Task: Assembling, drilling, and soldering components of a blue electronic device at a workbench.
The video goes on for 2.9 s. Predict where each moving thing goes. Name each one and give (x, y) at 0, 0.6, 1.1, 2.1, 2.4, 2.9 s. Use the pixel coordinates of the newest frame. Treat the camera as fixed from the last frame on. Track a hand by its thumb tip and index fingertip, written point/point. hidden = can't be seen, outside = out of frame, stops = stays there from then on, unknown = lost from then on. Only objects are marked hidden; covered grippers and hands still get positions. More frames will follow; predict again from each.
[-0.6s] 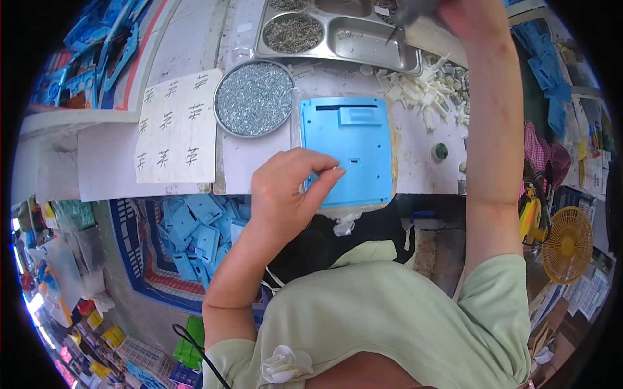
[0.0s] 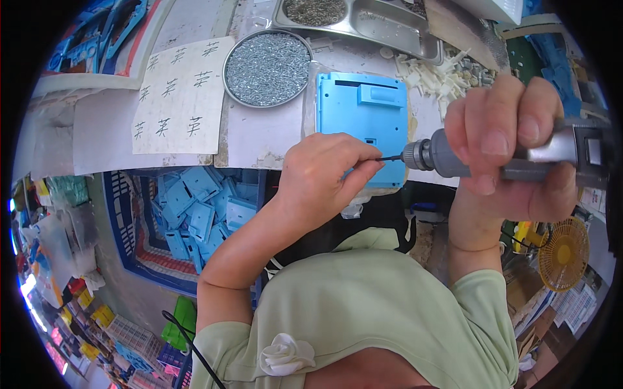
gray electric screwdriver: (511, 153) (509, 92) (519, 200) (492, 211) (488, 230) (490, 203)
left hand: (371, 164)/(373, 157) (279, 74)/(275, 67) (267, 51)/(261, 51) (358, 172)/(363, 168) (372, 155)/(371, 149) (375, 156)/(372, 149)
right hand: (560, 212)/(526, 145) (494, 92)/(477, 50) (486, 204)/(481, 171) (456, 220)/(460, 191) (441, 239)/(450, 208) (428, 216)/(440, 182)

